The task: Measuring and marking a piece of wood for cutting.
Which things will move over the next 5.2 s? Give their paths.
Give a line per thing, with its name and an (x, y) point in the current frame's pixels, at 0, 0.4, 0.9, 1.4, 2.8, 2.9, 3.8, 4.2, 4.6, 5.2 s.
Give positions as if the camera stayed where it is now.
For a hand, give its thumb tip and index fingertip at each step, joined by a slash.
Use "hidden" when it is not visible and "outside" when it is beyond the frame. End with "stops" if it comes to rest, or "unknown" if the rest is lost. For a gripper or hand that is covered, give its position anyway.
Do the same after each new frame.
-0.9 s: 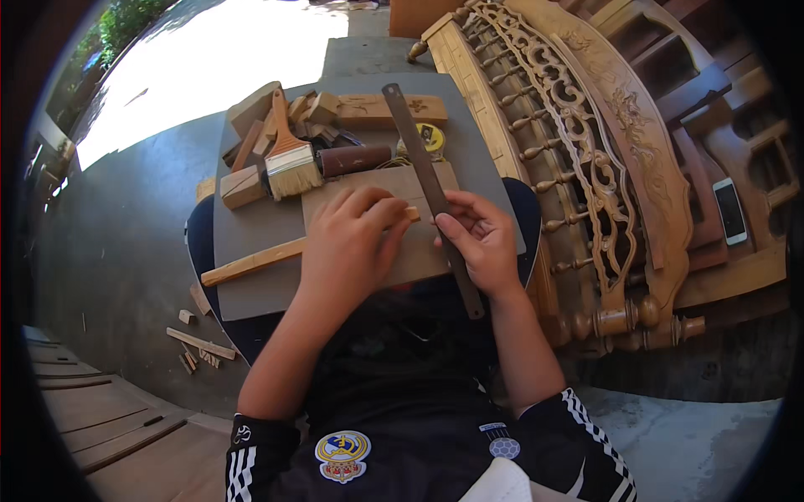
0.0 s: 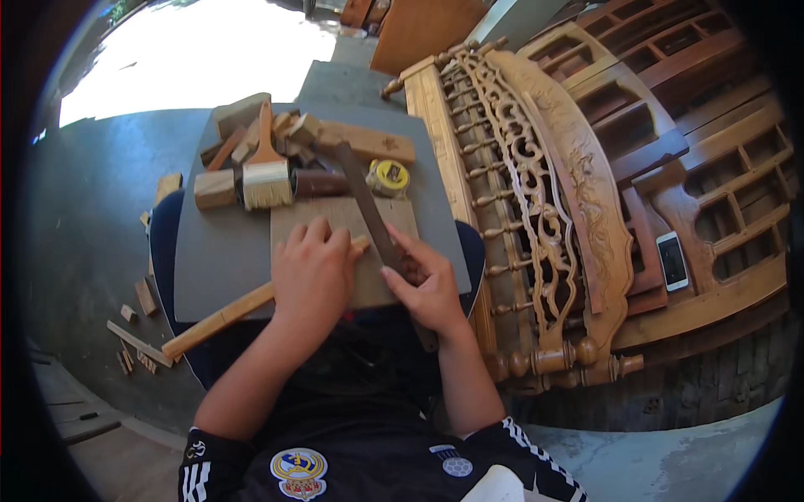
dark hacksaw blade: (383, 241) (390, 245) (392, 251) (386, 251) (375, 248) (372, 252) (379, 254) (381, 255) (380, 256) (386, 264)
left hand: (354, 255)/(344, 251) (362, 248)/(357, 241) (363, 248)/(354, 245) stops
right hand: (385, 276)/(389, 225) (386, 276)/(390, 223) (384, 272)/(390, 227) (384, 270)/(382, 229) (378, 264)/(372, 234) (376, 263)/(370, 238) (380, 264)/(372, 244) (381, 264)/(373, 245) (382, 263)/(374, 248) (384, 262)/(376, 251)

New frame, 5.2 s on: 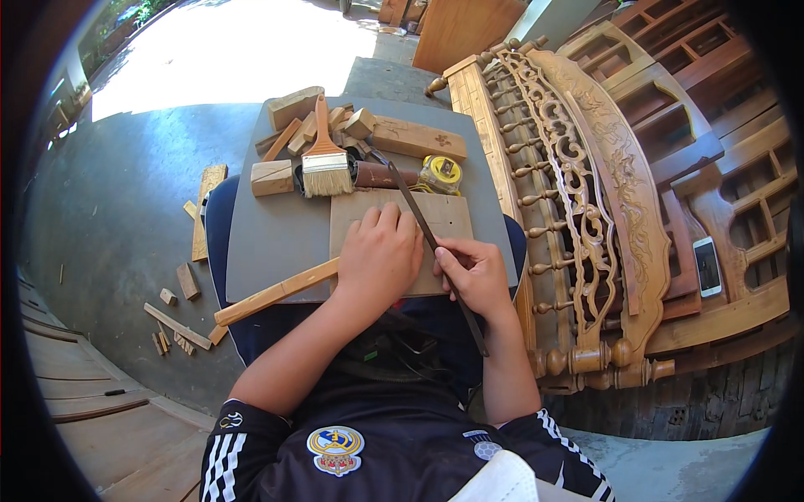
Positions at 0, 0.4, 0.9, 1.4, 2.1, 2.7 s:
dark hacksaw blade: (438, 255) (440, 257) (441, 256) (451, 264) (459, 285) (456, 277)
right hand: (436, 253)/(429, 243) (437, 256)/(430, 246) (440, 253)/(433, 240) (441, 268)/(436, 222) (453, 286)/(443, 240) (452, 283)/(440, 239)

